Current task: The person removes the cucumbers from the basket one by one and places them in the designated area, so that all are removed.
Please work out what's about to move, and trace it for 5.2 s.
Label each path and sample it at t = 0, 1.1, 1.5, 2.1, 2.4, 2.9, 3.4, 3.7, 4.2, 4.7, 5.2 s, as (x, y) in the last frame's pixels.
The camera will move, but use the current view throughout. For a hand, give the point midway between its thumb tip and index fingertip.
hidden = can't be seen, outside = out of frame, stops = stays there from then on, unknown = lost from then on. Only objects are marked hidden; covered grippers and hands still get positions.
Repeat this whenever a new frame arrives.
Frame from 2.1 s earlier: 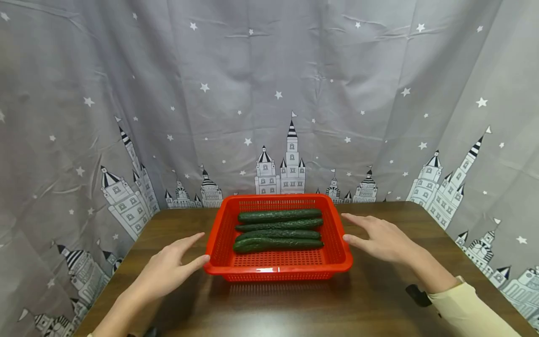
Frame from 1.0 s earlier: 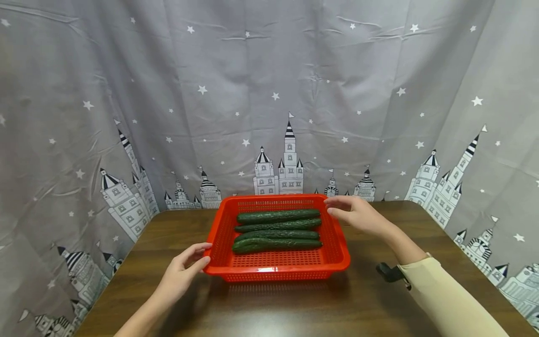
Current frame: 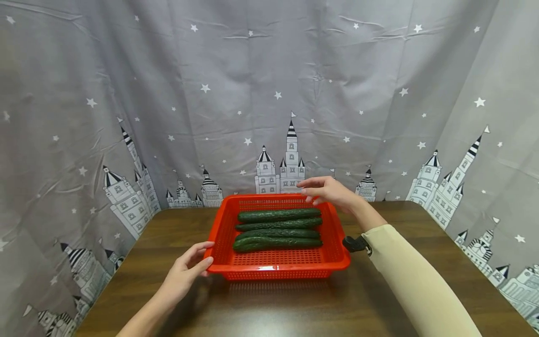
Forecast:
right hand: (289, 189) (273, 190) (270, 194) (270, 203) (270, 205) (272, 210) (273, 213) (273, 214) (278, 216) (277, 219) (274, 224)

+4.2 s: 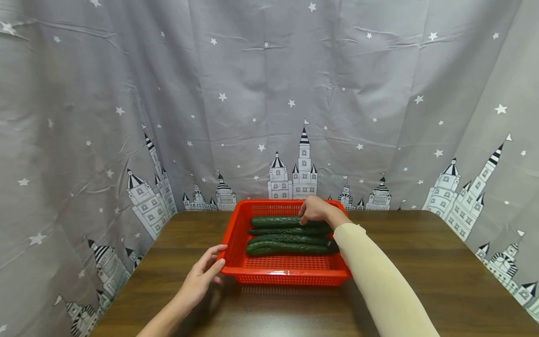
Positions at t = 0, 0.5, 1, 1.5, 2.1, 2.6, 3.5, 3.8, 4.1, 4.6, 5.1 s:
right hand: (289, 220) (288, 223) (285, 229) (279, 226) (281, 226) (280, 226) (281, 226) (282, 225) (283, 223) (286, 221) (289, 214)

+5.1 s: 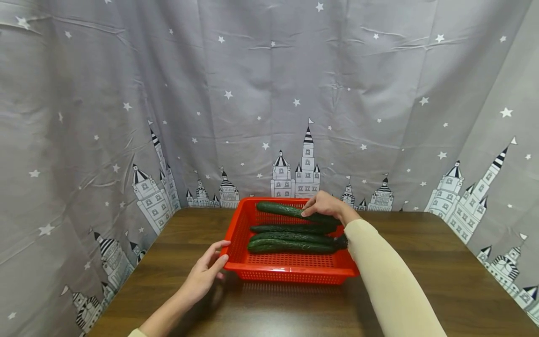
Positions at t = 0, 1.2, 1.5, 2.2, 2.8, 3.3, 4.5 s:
dark green cucumber: (297, 213) (296, 221) (292, 225) (291, 227) (291, 227) (293, 224) (310, 194)
right hand: (291, 213) (290, 219) (286, 225) (284, 227) (284, 227) (286, 224) (301, 193)

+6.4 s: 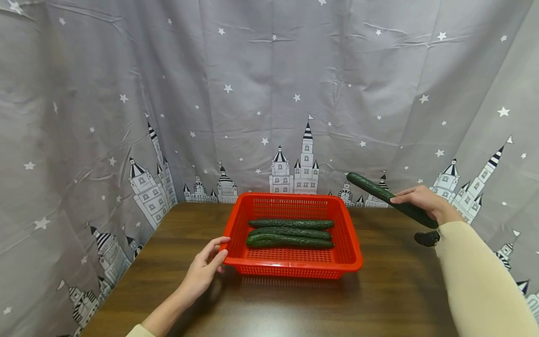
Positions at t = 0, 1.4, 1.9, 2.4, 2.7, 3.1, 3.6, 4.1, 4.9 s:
dark green cucumber: (392, 198) (416, 227) (423, 237) (424, 242) (426, 243) (426, 244) (420, 231) stops
right hand: (379, 198) (416, 230) (427, 239) (428, 243) (426, 243) (422, 244) (422, 238) (414, 216) (371, 189)

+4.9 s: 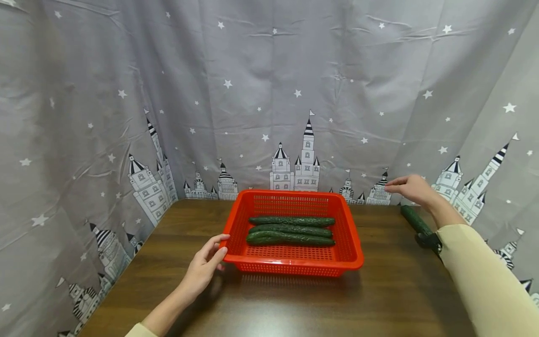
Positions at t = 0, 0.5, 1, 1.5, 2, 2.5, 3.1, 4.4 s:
right hand: (373, 187) (347, 181) (322, 179) (305, 187) (295, 196) (289, 206) (287, 215) (286, 223)

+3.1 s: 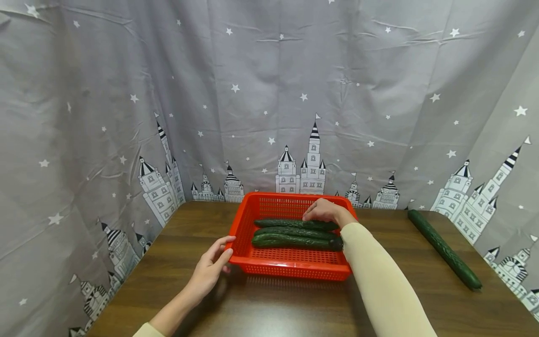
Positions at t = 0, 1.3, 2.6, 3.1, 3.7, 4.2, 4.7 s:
dark green cucumber: (297, 224) (297, 225) (298, 223) (298, 223) (297, 223) (299, 220) (303, 209)

